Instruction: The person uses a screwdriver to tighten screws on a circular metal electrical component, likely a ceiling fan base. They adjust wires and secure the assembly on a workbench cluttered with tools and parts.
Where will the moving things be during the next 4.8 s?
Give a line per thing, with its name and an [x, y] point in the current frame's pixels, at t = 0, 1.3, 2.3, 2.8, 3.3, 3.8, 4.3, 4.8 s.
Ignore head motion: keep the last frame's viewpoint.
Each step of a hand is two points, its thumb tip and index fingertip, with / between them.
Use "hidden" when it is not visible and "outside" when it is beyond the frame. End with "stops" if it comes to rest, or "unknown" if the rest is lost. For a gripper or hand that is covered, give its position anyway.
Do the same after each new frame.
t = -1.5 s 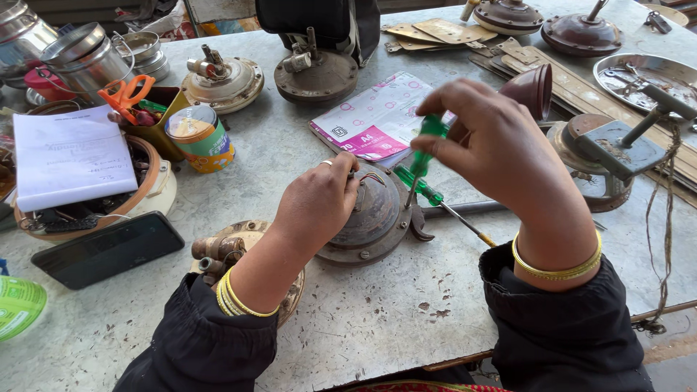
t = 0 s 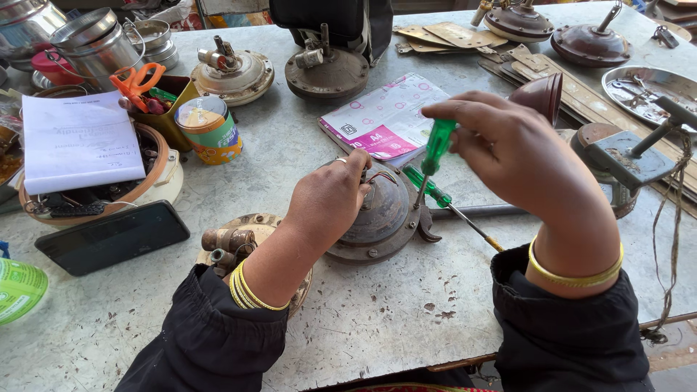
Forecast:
short green-handled screwdriver: [431, 161] [441, 164] [434, 153] [427, 154] [435, 167] [444, 163] [447, 157] [430, 146]
right hand: [448, 139]/[433, 113] [457, 142]/[477, 131] [426, 125]/[438, 102] [434, 127]/[432, 102] [457, 154]/[444, 121] [441, 134]/[473, 130] [464, 133]/[484, 132] [435, 129]/[442, 112]

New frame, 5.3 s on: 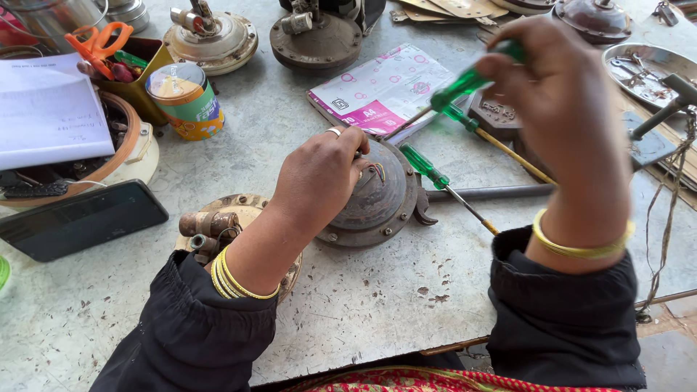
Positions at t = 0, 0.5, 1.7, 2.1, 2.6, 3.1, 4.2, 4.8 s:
dark grey round fan motor housing: [370, 195] [371, 195] [361, 193] [354, 198] [355, 196] [350, 199] [363, 203] [368, 197]
short green-handled screwdriver: [446, 96] [421, 112] [420, 127] [446, 176] stops
long green-handled screwdriver with partly yellow-sleeved shaft: [467, 206] [467, 206] [467, 206] [467, 206] [467, 206] [445, 197] [587, 15] [472, 63]
left hand: [369, 164]/[360, 149] [364, 159]/[365, 148] [354, 160]/[356, 141] [351, 163]/[354, 143] [352, 164]/[352, 147] [351, 161]/[335, 143] [361, 170]/[351, 152] [361, 174]/[361, 138]
right hand: [477, 60]/[490, 55] [427, 95]/[437, 77] [414, 174]/[409, 168] [394, 217]/[401, 211] [373, 238]/[380, 228] [439, 175]/[448, 170] [545, 28]/[548, 5] [465, 50]/[468, 41]

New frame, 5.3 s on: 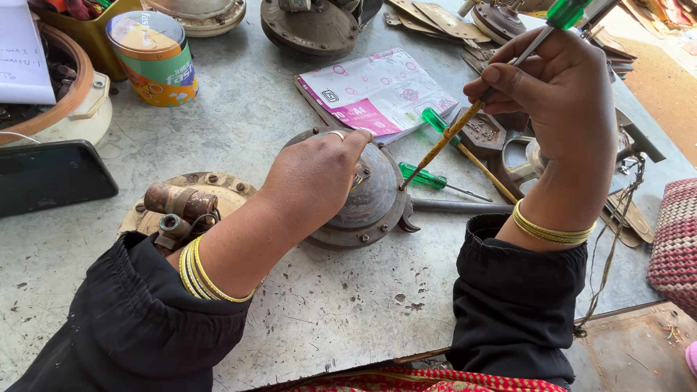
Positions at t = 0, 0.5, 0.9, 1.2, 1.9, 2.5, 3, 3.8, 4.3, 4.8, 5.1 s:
long green-handled screwdriver with partly yellow-sleeved shaft: [499, 83] [500, 79] [496, 70] [499, 72] [507, 83] [518, 85] [523, 81] [522, 87] [520, 87] [526, 92] [529, 98]
right hand: [493, 63]/[496, 55] [488, 60]/[493, 49] [506, 56]/outside [531, 26]/outside [532, 21]/outside outside outside [615, 23]/outside [640, 12]/outside [678, 9]/[637, 14] [656, 15]/[648, 5]

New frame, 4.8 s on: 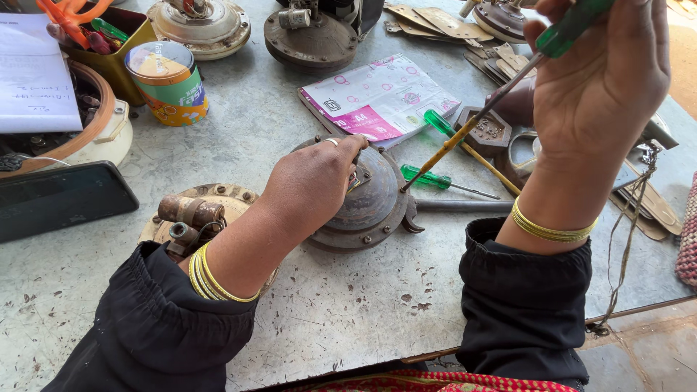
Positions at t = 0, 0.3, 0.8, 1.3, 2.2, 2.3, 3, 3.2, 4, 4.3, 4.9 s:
long green-handled screwdriver with partly yellow-sleeved shaft: [507, 87] [510, 93] [517, 102] [510, 92] [513, 100] [513, 98] [517, 103] [521, 104] [510, 88] [494, 83] [468, 123]
left hand: [349, 166]/[358, 138] [350, 166]/[358, 139] [352, 166]/[359, 140] [352, 164]/[357, 141] [357, 172]/[356, 145] [357, 171]/[357, 143] [368, 171]/[358, 149] [374, 177]/[350, 157] [353, 170]/[356, 159] [360, 173]/[355, 159] [352, 165]/[350, 156]
right hand: outside/[607, 2] [624, 1]/outside [621, 9]/[614, 6] [628, 15]/[600, 7] outside/[619, 17] [676, 5]/[620, 19] [625, 15]/[603, 13] [632, 24]/[606, 21] [638, 15]/outside [607, 0]/outside [584, 15]/[530, 30]

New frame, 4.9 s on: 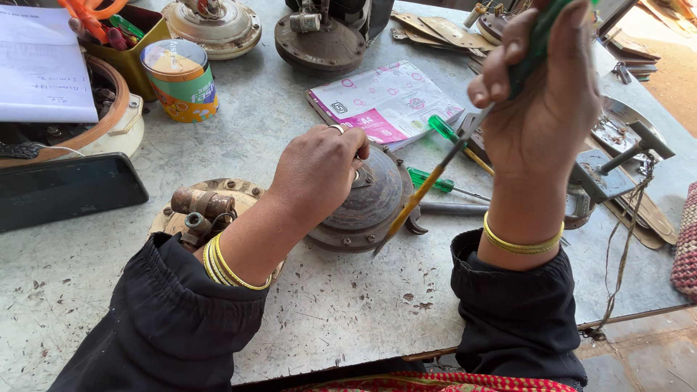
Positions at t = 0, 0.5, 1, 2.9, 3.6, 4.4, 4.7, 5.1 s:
long green-handled screwdriver with partly yellow-sleeved shaft: [477, 122] [534, 126] [428, 124] [584, 153] [555, 126] [544, 120] [549, 135] [551, 127]
left hand: [360, 162]/[359, 153] [361, 169]/[361, 163] [371, 188]/[369, 178] [375, 189]/[360, 172] stops
right hand: [592, 21]/[540, 34] [601, 17]/[607, 18] [396, 127]/[402, 103] outside outside/[656, 96] [691, 61]/[644, 108] stops

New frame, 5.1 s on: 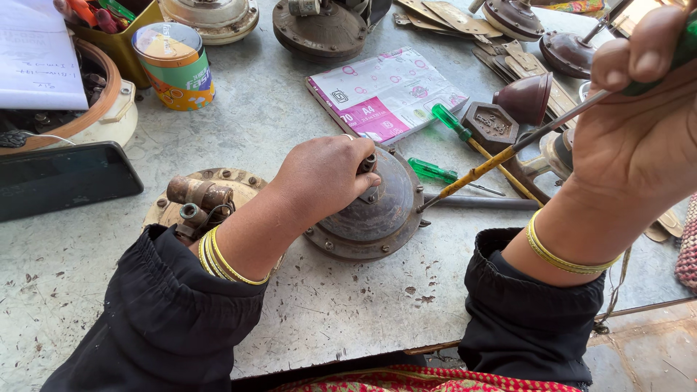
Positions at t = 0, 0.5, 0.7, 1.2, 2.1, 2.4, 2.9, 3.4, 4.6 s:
long green-handled screwdriver with partly yellow-sleeved shaft: [560, 121] [560, 124] [560, 123] [561, 120] [572, 133] [564, 127] [567, 126] [569, 127] [563, 131]
right hand: outside/[656, 105] outside/[662, 105] outside/[665, 107] outside/[671, 110] outside/[676, 121] outside/[681, 118] outside/[678, 119] outside/[675, 122] outside/[674, 129]

